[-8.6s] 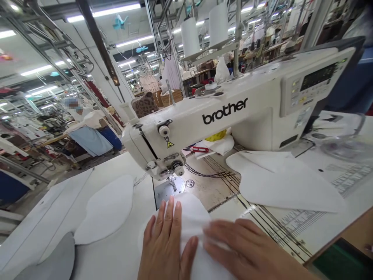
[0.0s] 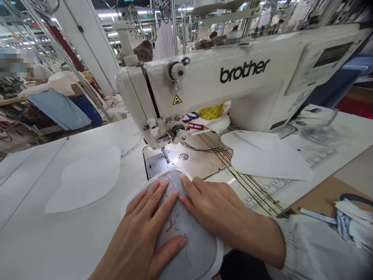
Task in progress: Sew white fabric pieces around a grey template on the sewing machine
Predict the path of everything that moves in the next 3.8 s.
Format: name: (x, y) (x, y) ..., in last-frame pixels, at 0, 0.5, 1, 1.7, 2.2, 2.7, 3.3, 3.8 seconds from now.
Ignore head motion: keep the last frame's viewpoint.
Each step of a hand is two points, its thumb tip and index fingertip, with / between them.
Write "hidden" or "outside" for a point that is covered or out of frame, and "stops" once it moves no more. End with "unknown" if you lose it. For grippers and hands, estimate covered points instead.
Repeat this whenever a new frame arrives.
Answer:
grey curved template: (178, 232) (170, 213) (152, 184) (146, 178) (146, 177) (145, 176) (144, 171) (141, 169)
layered white fabric pieces: (177, 232) (170, 212) (152, 184) (147, 179) (147, 178) (146, 178) (144, 174) (143, 172)
left hand: (182, 236)/(177, 193) (177, 217)/(175, 194) unknown
right hand: (183, 195)/(182, 177) (190, 198)/(190, 187) (176, 191)/(176, 176) (175, 180)/(168, 171) (176, 180)/(171, 175) (176, 178)/(169, 171) (175, 177)/(173, 177) (174, 177)/(171, 174)

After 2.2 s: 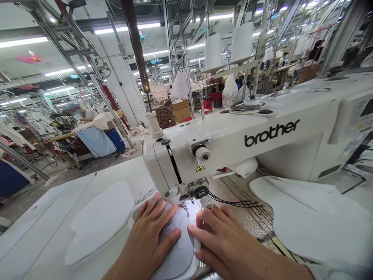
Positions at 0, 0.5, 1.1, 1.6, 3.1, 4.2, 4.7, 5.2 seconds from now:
grey curved template: (164, 237) (163, 236) (162, 231) (160, 228) (151, 224) (145, 232) (146, 239) (147, 245)
layered white fabric pieces: (166, 240) (165, 238) (163, 235) (161, 232) (151, 229) (147, 236) (148, 242) (149, 248)
left hand: (176, 231)/(178, 208) (175, 227)/(176, 208) (178, 229)/(189, 223) (174, 225)/(188, 227) (168, 226)/(185, 221) (173, 230)/(184, 219) (174, 229)/(184, 219) (175, 234)/(186, 215)
right hand: (201, 249)/(194, 239) (200, 245)/(191, 233) (199, 245)/(197, 244) (198, 246)/(194, 238) (199, 235)/(192, 232) (200, 233)/(192, 231) (199, 233)/(195, 232) (202, 235)/(197, 241)

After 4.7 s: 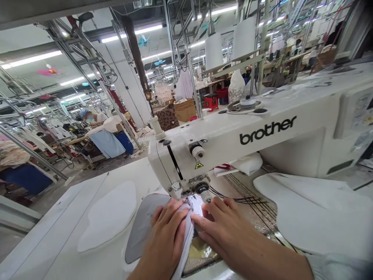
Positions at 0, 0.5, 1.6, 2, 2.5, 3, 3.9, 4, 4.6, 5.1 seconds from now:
grey curved template: (154, 229) (156, 235) (164, 246) (166, 244) (166, 243) (164, 237) (159, 230) (158, 230) stops
layered white fabric pieces: (156, 233) (157, 237) (165, 247) (167, 245) (168, 244) (166, 240) (160, 233) (159, 233) (158, 230) (157, 230)
left hand: (179, 222)/(189, 213) (181, 226)/(190, 210) (183, 227)/(189, 213) (184, 222)/(186, 209) (183, 232)/(190, 215) (182, 218)/(185, 206) (183, 220)/(189, 214) stops
right hand: (203, 226)/(199, 225) (206, 228)/(201, 233) (202, 231)/(202, 238) (202, 227)/(206, 234) (205, 250)/(215, 254) (202, 231)/(207, 235) (203, 229)/(205, 233) (202, 226)/(204, 229) (203, 227)/(204, 232) (204, 226)/(204, 232)

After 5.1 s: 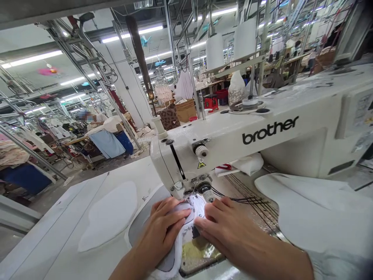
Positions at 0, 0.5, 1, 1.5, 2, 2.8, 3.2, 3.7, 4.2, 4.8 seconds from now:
grey curved template: (157, 228) (158, 234) (157, 236) (157, 236) (157, 239) (160, 243) (167, 251) (170, 253) (174, 252) (183, 256)
layered white fabric pieces: (158, 231) (159, 236) (158, 238) (158, 238) (158, 240) (161, 245) (168, 253) (171, 253) (175, 252) (184, 257)
left hand: (183, 219)/(191, 213) (181, 220)/(191, 214) (177, 218)/(188, 211) (177, 221)/(191, 210) (175, 221)/(190, 210) (179, 221)/(192, 212) (182, 224)/(193, 212) (180, 224)/(189, 210) (182, 223)/(192, 211) (187, 225)/(191, 210)
right hand: (206, 227)/(205, 233) (206, 227)/(206, 229) (203, 222)/(206, 227) (206, 221)/(208, 229) (206, 219)/(206, 228) (207, 222)/(210, 229) (209, 223)/(214, 232) (211, 222)/(217, 233) (210, 226)/(216, 234) (208, 234)/(215, 238)

